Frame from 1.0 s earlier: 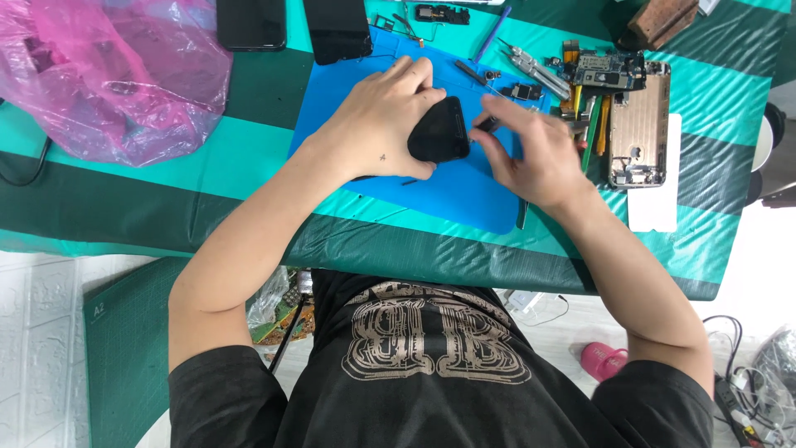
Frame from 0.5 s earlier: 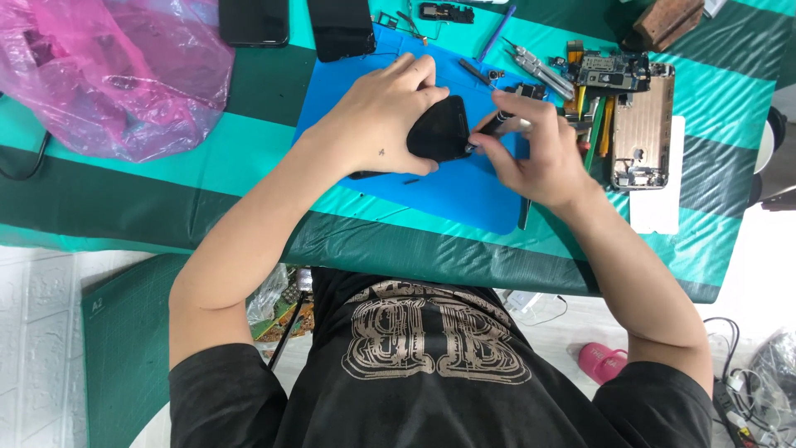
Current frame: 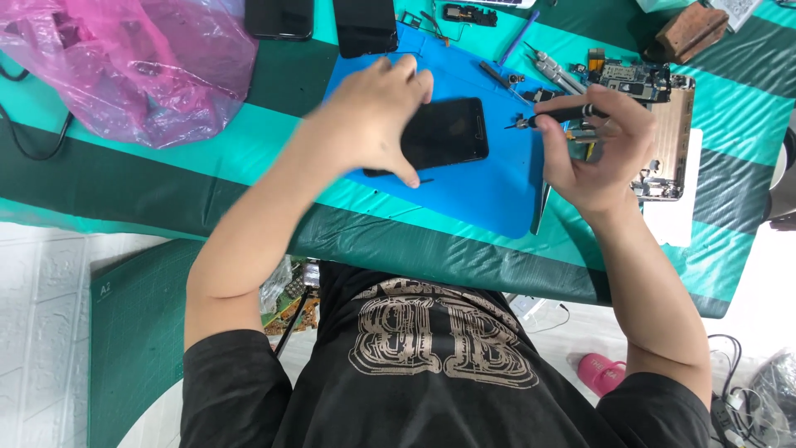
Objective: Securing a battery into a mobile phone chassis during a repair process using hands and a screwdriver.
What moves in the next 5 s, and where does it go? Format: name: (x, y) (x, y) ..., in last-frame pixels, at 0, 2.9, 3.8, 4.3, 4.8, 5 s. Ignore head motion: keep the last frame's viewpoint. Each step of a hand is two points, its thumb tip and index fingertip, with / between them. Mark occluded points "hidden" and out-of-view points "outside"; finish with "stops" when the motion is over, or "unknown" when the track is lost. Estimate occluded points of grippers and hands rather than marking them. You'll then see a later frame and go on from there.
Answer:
black smartphone with dark gray back: (425, 136) outside (459, 137) stops
black precision screwdriver: (560, 116) (565, 106) (554, 124) (509, 122) (558, 130) (529, 123)
left hand: (416, 188)/(418, 105) outside (450, 182)/(476, 108) stops
right hand: (545, 117)/(589, 97) (553, 100)/(604, 75) (507, 125)/(546, 99) (482, 136)/(491, 124) (506, 124)/(511, 116) (486, 130)/(519, 158)

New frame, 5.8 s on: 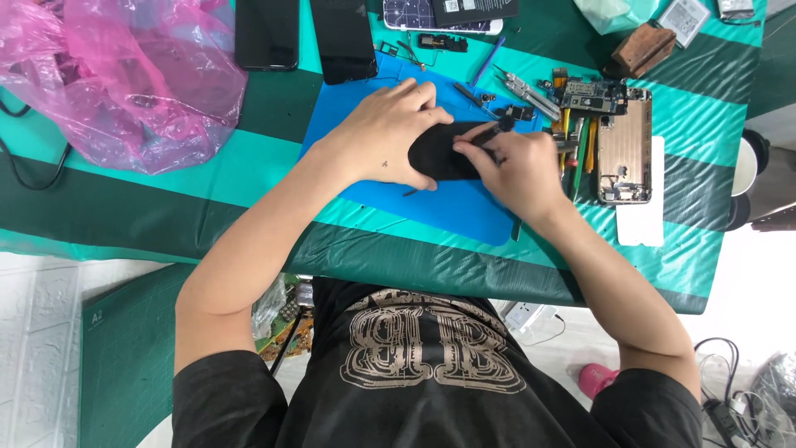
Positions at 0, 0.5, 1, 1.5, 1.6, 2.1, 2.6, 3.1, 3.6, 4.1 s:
black precision screwdriver: (488, 133) (500, 136) (517, 114) (483, 142) (498, 140) (531, 142) (484, 147) (502, 142) (514, 146) (478, 141)
left hand: (430, 192)/(448, 119) (430, 190)/(448, 118) (430, 189)/(445, 118) (429, 190)/(445, 119) (430, 190)/(446, 120) (432, 190)/(444, 120) (429, 192)/(445, 121) (429, 190)/(444, 119) (429, 190)/(443, 120) (428, 186)/(436, 130)
right hand: (460, 147)/(483, 160) (461, 144)/(511, 180) (484, 128)/(551, 54) (471, 141)/(473, 104) (483, 142)/(494, 108) (521, 149)/(579, 127) (460, 157)/(471, 107) (476, 141)/(475, 138) (483, 144)/(543, 132) (460, 144)/(475, 112)

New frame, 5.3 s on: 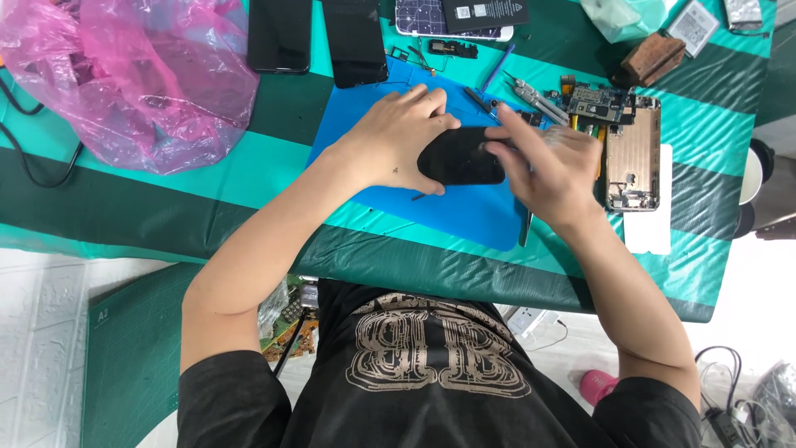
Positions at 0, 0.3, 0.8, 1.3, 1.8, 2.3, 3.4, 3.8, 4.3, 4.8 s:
black smartphone with dark gray back: (443, 156) (445, 156) (444, 158) (466, 103) (472, 71) (479, 75) (475, 73) (474, 72) (458, 47) (406, 26)
black precision screwdriver: (510, 146) (506, 149) (518, 148) (640, 94) (584, 117) (551, 132) (532, 144) (530, 142) (523, 146) (484, 180)
left hand: (439, 189)/(446, 136) (439, 190)/(449, 134) (436, 192)/(441, 138) (458, 124)/(469, 60) (480, 106)/(445, 34) (483, 116)/(448, 42) (483, 101)/(456, 51) (480, 95)/(456, 51) (456, 85)/(424, 9) (368, 13)/(446, 13)
right hand: (492, 137)/(499, 105) (486, 143)/(491, 113) (498, 147)/(507, 110) (659, 81)/(700, 61) (592, 101)/(625, 74) (553, 117)/(579, 89) (534, 125)/(566, 85) (530, 124)/(563, 81) (496, 137)/(507, 94) (461, 188)/(455, 173)

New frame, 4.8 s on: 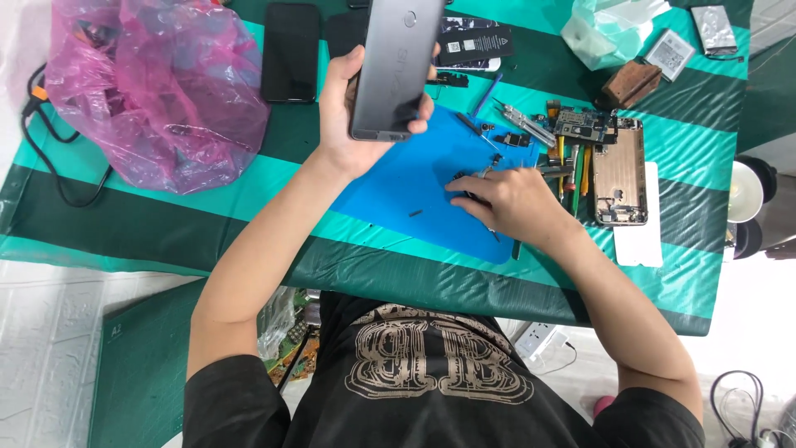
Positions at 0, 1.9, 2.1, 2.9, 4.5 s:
black smartphone with dark gray back: (397, 60) (310, 29) (319, 30) (373, 45) (423, 93)
black precision screwdriver: (476, 195) hidden hidden (521, 98) (500, 135)
left hand: (363, 50)/(432, 48) (229, 2)/outside (244, 3)/outside (323, 26)/(399, 26) (431, 99)/(420, 63)
right hand: (454, 203)/(449, 189) (408, 1)/(405, 6) outside (517, 122)/(531, 156) (501, 153)/(496, 173)

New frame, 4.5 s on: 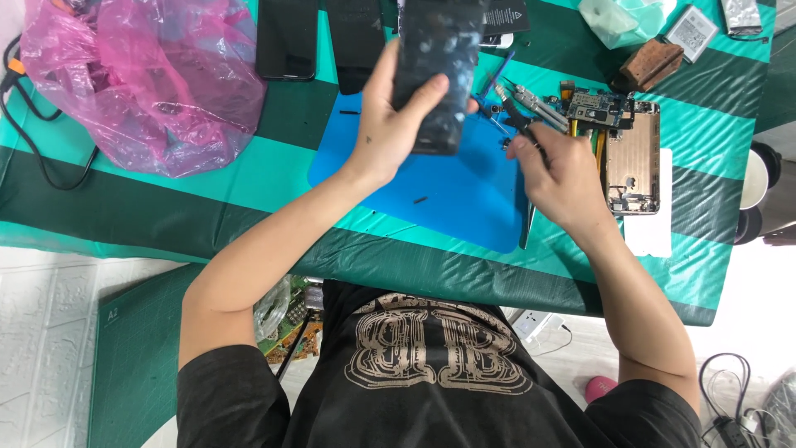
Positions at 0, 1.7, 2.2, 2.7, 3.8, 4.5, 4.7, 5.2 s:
black smartphone with dark gray back: (438, 72) (404, 39) (492, 131) (490, 122) (514, 104) (487, 119) (512, 93) (618, 21)
black precision screwdriver: (517, 119) (463, 166) stops
left hand: (447, 79)/(435, 38) (360, 23)/(420, 14) (495, 151)/(483, 66) (501, 167)/(471, 74) (472, 120)/(477, 112) (449, 83)/(470, 77) (438, 70)/(452, 44) (443, 89)/(438, 64)
right hand: (517, 138)/(510, 160) (681, 294)/(678, 316) (477, 214)/(498, 125) (477, 193)/(489, 134) (518, 141)/(509, 116) (535, 123)/(527, 118) (561, 108)/(559, 118) (641, 60)/(643, 39)

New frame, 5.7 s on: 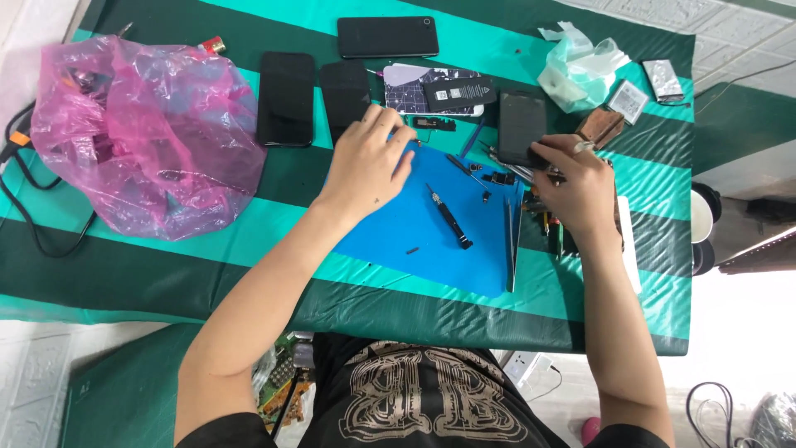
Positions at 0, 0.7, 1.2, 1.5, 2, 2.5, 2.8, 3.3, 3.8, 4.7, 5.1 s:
black smartphone with dark gray back: (522, 129) (530, 130) (520, 131) (515, 134) (513, 142) (516, 139) (515, 140) (514, 142) (437, 190) (422, 201) (423, 205)
left hand: (408, 152)/(411, 144) (420, 162)/(414, 162) (431, 177)/(427, 183) (428, 177)/(423, 184) (432, 175)/(422, 184) (435, 180)/(422, 188) (445, 197)/(434, 200) (441, 217)/(444, 216) (401, 198)/(418, 126) (399, 219)/(416, 169) (398, 214)/(419, 172)
right hand: (540, 169)/(534, 148) (569, 163)/(542, 145) (547, 161)/(525, 151) (541, 169)/(523, 158) (535, 173)/(520, 160) (533, 172)/(522, 161) (535, 172)/(522, 161) (535, 167)/(520, 156) (440, 251)/(455, 212) (438, 236)/(448, 174) (441, 236)/(448, 177)

